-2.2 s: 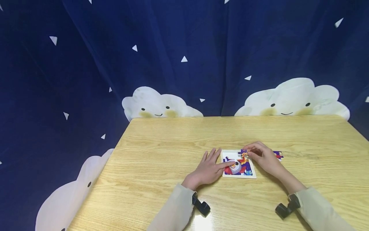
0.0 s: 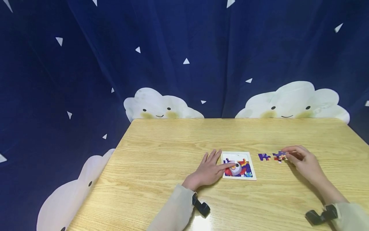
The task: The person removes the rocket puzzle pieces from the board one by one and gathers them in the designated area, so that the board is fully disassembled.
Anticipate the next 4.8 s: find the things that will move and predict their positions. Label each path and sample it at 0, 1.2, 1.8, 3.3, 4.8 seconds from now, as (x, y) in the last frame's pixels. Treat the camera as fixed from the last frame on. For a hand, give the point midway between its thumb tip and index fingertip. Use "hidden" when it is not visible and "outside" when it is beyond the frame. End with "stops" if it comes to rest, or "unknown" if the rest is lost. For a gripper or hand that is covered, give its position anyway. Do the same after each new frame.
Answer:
purple and yellow corner puzzle piece: (283, 156) (294, 157) stops
right hand: (286, 152) (298, 153) (296, 153) (295, 157) (262, 155)

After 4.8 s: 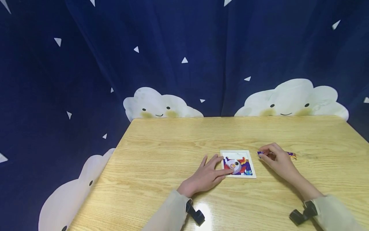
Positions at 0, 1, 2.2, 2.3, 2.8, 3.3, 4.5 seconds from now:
right hand: (261, 153) (231, 158) (228, 160) (228, 160) (229, 160) (229, 160) (231, 156)

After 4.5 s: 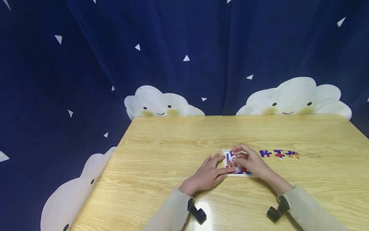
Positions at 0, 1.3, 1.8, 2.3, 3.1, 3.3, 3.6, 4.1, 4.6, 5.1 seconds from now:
purple, white and red edge puzzle piece: (231, 158) (254, 161) (261, 164) (267, 164) (268, 165) (268, 165) (268, 165) (267, 165) hidden hidden
right hand: (233, 155) (254, 159) (262, 160) (268, 161) (270, 161) (270, 162) (270, 161) (270, 162) (254, 162) (244, 161)

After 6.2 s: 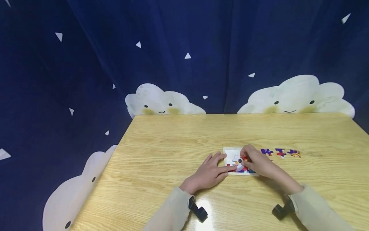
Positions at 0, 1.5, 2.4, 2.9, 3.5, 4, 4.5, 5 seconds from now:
white rocket window puzzle piece: (239, 161) (240, 161) (240, 161) (240, 162) (241, 160) (245, 160) (256, 162) (266, 163)
right hand: (243, 159) (245, 159) (245, 160) (246, 161) (247, 157) (250, 157) (260, 158) (272, 160)

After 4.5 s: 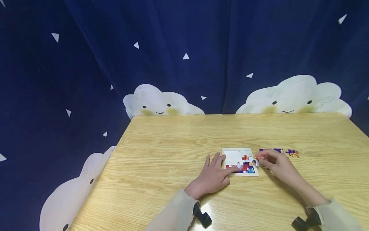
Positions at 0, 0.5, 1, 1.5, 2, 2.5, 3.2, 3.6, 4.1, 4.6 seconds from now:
white rocket window puzzle piece: (254, 162) (265, 163) (274, 164) (281, 164) (284, 164) stops
right hand: (258, 158) (270, 160) (278, 160) (286, 160) (289, 160) (288, 161) (289, 162) (289, 164) (290, 164) (267, 163)

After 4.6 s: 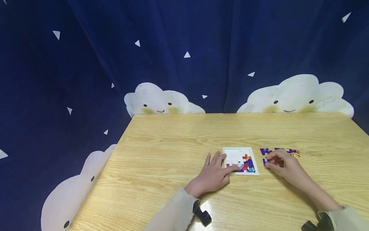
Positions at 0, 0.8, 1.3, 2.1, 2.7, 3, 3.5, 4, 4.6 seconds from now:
purple and orange edge puzzle piece: (248, 160) (248, 160) (248, 160) (249, 160) (250, 160) (250, 158) (251, 157) (256, 159) (269, 161)
right hand: (267, 163) (247, 160) (248, 160) (249, 160) (252, 160) (253, 158) (253, 157) (259, 158) (274, 159)

